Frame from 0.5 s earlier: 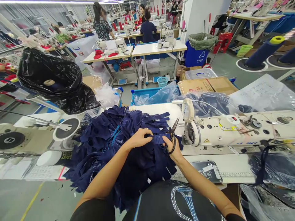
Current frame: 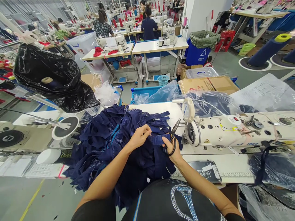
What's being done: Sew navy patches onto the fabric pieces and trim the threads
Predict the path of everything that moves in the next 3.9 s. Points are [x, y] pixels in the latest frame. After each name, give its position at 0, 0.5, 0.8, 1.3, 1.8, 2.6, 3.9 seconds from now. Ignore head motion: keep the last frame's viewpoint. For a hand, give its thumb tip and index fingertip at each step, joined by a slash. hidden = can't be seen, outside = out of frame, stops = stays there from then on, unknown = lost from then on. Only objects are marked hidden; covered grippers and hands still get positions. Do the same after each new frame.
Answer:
black scissors: [172, 137] [172, 137] [171, 136] [170, 137] [171, 139] [166, 142] [159, 141]
navy fabric strip: [157, 140] [158, 140] [157, 140] [157, 141] [157, 139] [151, 144] [150, 140]
left hand: [151, 131]/[150, 134] [150, 138]/[152, 135] [150, 138]/[151, 138] [150, 138]/[151, 139] [151, 140]/[151, 136] [145, 138]/[146, 139] [152, 145]/[150, 145]
right hand: [162, 137]/[165, 138] [163, 137]/[165, 139] [162, 136]/[164, 138] [161, 136]/[163, 139] [163, 137]/[163, 138] [157, 143]/[158, 146] [152, 144]/[154, 146]

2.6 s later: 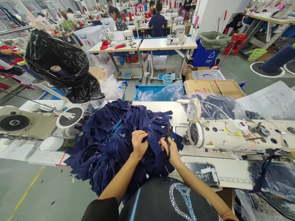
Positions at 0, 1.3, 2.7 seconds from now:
black scissors: [168, 140] [161, 138] [162, 138]
left hand: [147, 134]/[148, 136] [154, 142]/[152, 142] [154, 142]/[152, 141]

